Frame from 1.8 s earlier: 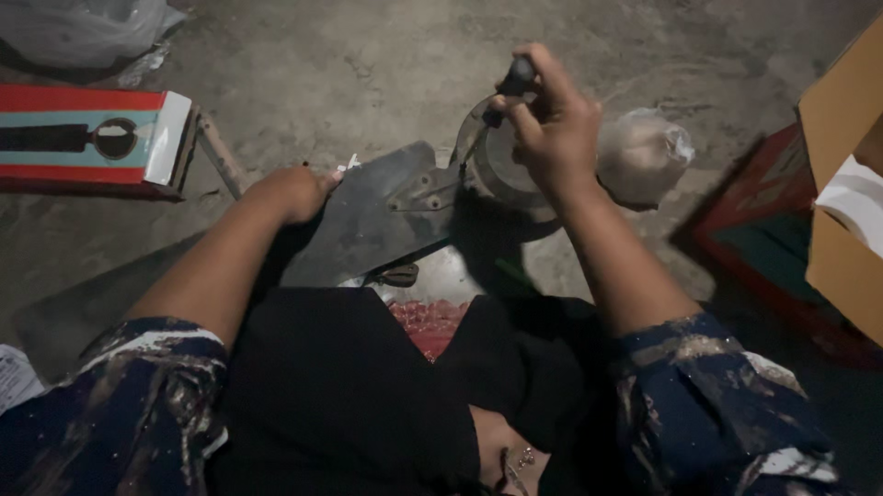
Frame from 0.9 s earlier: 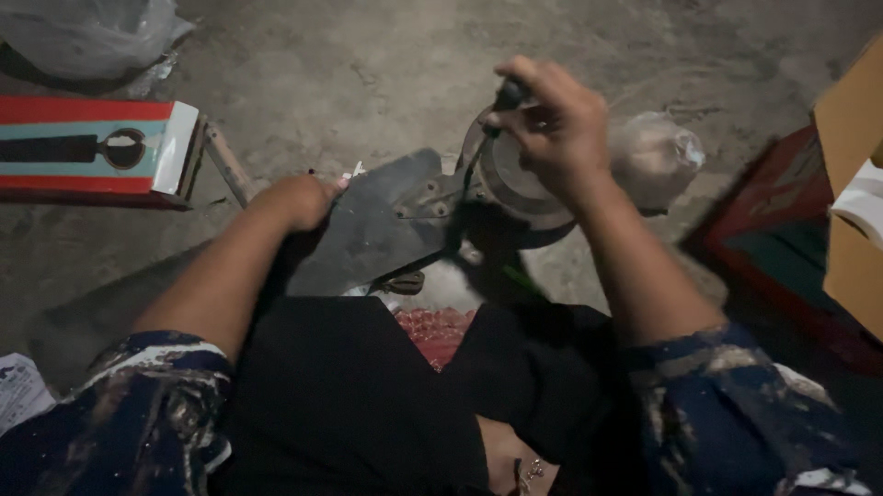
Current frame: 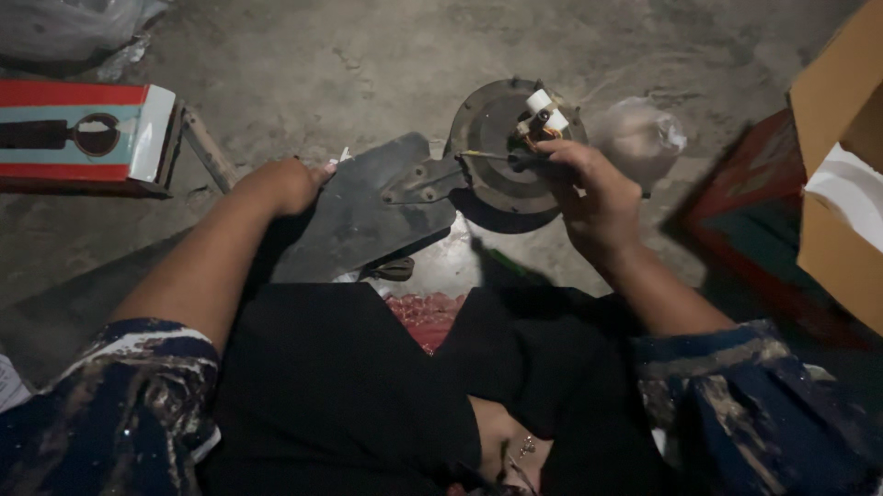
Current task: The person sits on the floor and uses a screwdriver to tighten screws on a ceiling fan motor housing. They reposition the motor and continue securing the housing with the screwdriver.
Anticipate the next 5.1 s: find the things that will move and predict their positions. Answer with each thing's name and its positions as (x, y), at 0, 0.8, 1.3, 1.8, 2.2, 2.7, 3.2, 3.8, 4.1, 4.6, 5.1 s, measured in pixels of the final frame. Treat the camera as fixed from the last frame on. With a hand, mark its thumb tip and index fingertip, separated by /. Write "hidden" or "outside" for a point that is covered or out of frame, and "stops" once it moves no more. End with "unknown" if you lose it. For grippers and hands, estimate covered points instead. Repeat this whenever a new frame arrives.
black-handled screwdriver: (524, 158) (509, 154) (484, 137) (471, 135) (453, 137) (472, 116) (562, 158) (542, 162) (542, 163) (563, 161) (552, 161)
ceiling fan motor with attached blade: (513, 149) (514, 151) (511, 157) (500, 161) (509, 160) (506, 152) (514, 149) (513, 154) (513, 150) stops
left hand: (333, 165)/(301, 185) (336, 165)/(303, 183) (333, 165)/(304, 183) (332, 168)/(302, 183) (339, 167)/(307, 178) (335, 168)/(306, 186) (339, 167)/(311, 181) (337, 168)/(305, 181) (340, 170)/(315, 179) (334, 190)/(332, 178) (343, 187)/(329, 189)
right hand: (541, 177)/(548, 151) (534, 162)/(532, 132) (494, 145)/(477, 99) (473, 123)/(474, 72) (443, 129)/(452, 86) (482, 91)/(474, 47) (590, 161)/(607, 135) (571, 165)/(578, 137) (569, 169)/(577, 139) (576, 177)/(585, 140) (577, 183)/(583, 143)

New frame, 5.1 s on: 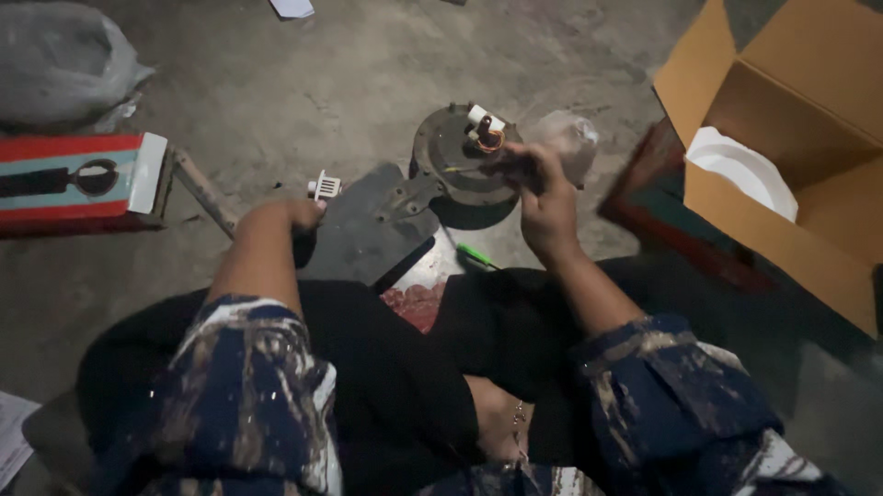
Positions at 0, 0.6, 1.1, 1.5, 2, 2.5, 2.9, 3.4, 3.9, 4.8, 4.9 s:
black-handled screwdriver: (494, 167) (474, 156) (472, 156) (446, 148) (421, 147) (420, 154) (438, 132) (436, 132) (428, 133) (409, 143) (408, 147)
left hand: (321, 206)/(308, 209) (349, 200)/(345, 204) (348, 204)/(346, 199) (348, 195)/(344, 205) (346, 194)/(343, 203) (355, 198)/(351, 201) (342, 198)/(338, 205) (338, 201)/(336, 206) (341, 196)/(336, 201) (344, 195)/(334, 202) (344, 195)/(342, 195)
right hand: (517, 183)/(516, 150) (506, 165)/(491, 140) (499, 162)/(484, 138) (471, 161)/(452, 120) (453, 149)/(425, 117) (418, 158)/(410, 126) (453, 124)/(448, 94) (450, 119)/(447, 90) (437, 123)/(433, 91) (415, 144)/(405, 102) (418, 149)/(403, 109)

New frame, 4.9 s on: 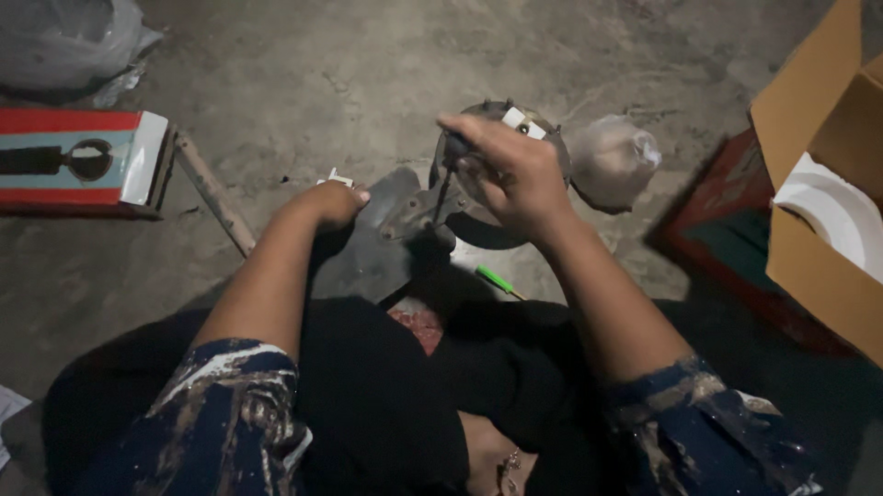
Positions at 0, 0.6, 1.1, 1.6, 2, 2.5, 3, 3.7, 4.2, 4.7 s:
black-handled screwdriver: (450, 163) (474, 152) (468, 152) (471, 151) (466, 152) (469, 144) (471, 142) (457, 144) stops
right hand: (461, 164)/(448, 118) (499, 153)/(481, 110) (507, 164)/(466, 114) (499, 150)/(472, 113) (496, 150)/(466, 116) (503, 154)/(468, 107) (493, 132)/(470, 94) (492, 147)/(448, 106) (470, 134)/(461, 88) (464, 141)/(465, 90)

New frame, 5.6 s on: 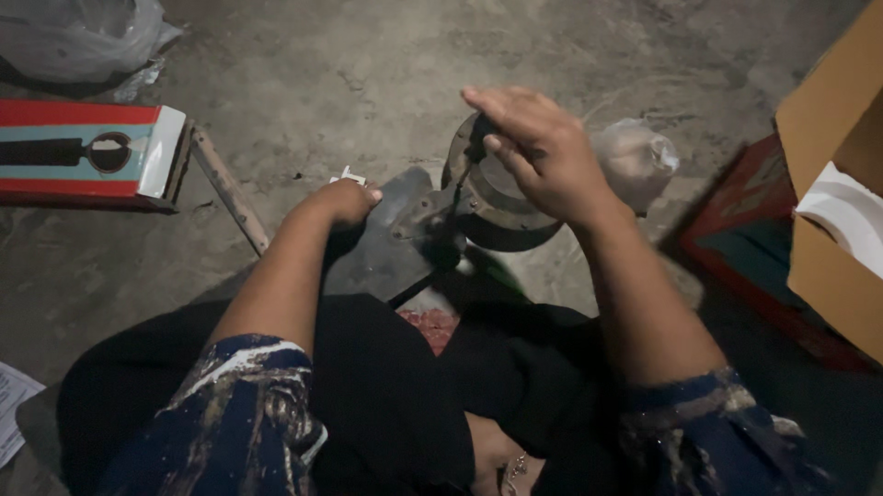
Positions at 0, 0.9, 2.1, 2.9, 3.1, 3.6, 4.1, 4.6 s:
black-handled screwdriver: (473, 149) (469, 153) (482, 139) (489, 137) (488, 141) (494, 140) (515, 136) (506, 138)
right hand: (487, 143)/(471, 98) (472, 140)/(458, 102) (484, 128)/(498, 93) (510, 121)/(508, 80) (508, 125)/(508, 84) (518, 121)/(516, 79) (555, 110)/(552, 75) (532, 120)/(531, 80)

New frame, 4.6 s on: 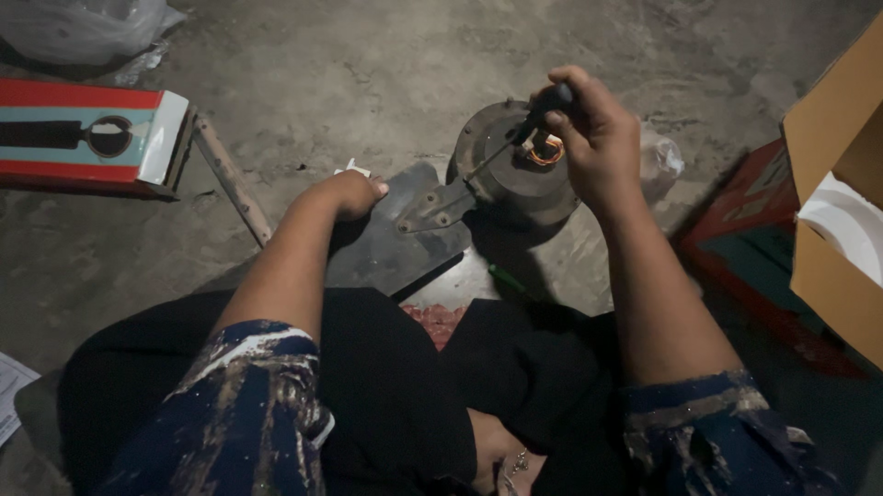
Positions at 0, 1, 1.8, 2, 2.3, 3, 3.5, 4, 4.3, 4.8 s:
black-handled screwdriver: (521, 134) (497, 130) (510, 126) (514, 131) (509, 132) (482, 137) (493, 136) (574, 139) (607, 167) (538, 163)
left hand: (385, 188)/(380, 188) (384, 185)/(380, 180) (381, 185)/(380, 185) (382, 185)/(378, 189) (384, 186)/(378, 188) (388, 203)/(363, 197) (390, 219)/(366, 183) (393, 222)/(356, 171) (429, 249)/(398, 152) (424, 269)/(385, 159)
right hand: (549, 116)/(550, 75) (538, 147)/(502, 77) (522, 103)/(543, 62) (536, 118)/(540, 72) (541, 125)/(533, 75) (487, 135)/(484, 92) (503, 136)/(513, 91) (570, 133)/(619, 93) (616, 161)/(667, 128) (541, 158)/(584, 120)

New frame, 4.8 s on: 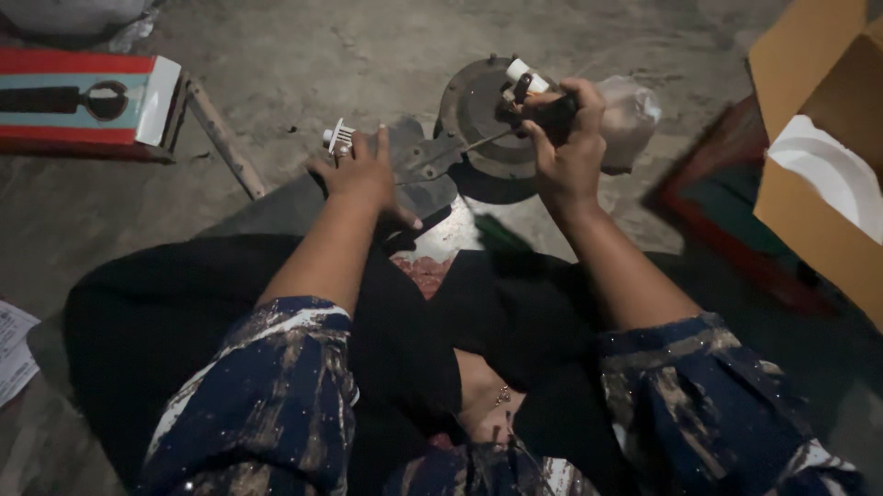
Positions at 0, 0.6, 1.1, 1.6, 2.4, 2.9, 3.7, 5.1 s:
black-handled screwdriver: (524, 124) (492, 125) (496, 131) (537, 105) (601, 122) (580, 135) (575, 139) (534, 135)
ceiling fan motor with attached blade: (499, 123) (499, 130) (511, 131) (506, 122) (509, 118) (499, 123) (505, 109) (488, 76)
left hand: (417, 232)/(378, 125) (414, 226)/(384, 127) (414, 222)/(387, 126) (423, 239)/(391, 130) (362, 170)/(397, 94) (372, 97)/(377, 50) (445, 127)/(448, 133) (426, 118)/(424, 119)
right hand: (528, 119)/(567, 79) (512, 125)/(509, 75) (502, 125)/(506, 85) (554, 109)/(585, 63) (629, 95)/(665, 58) (562, 139)/(573, 139) (552, 145)/(565, 143) (517, 138)/(532, 124)

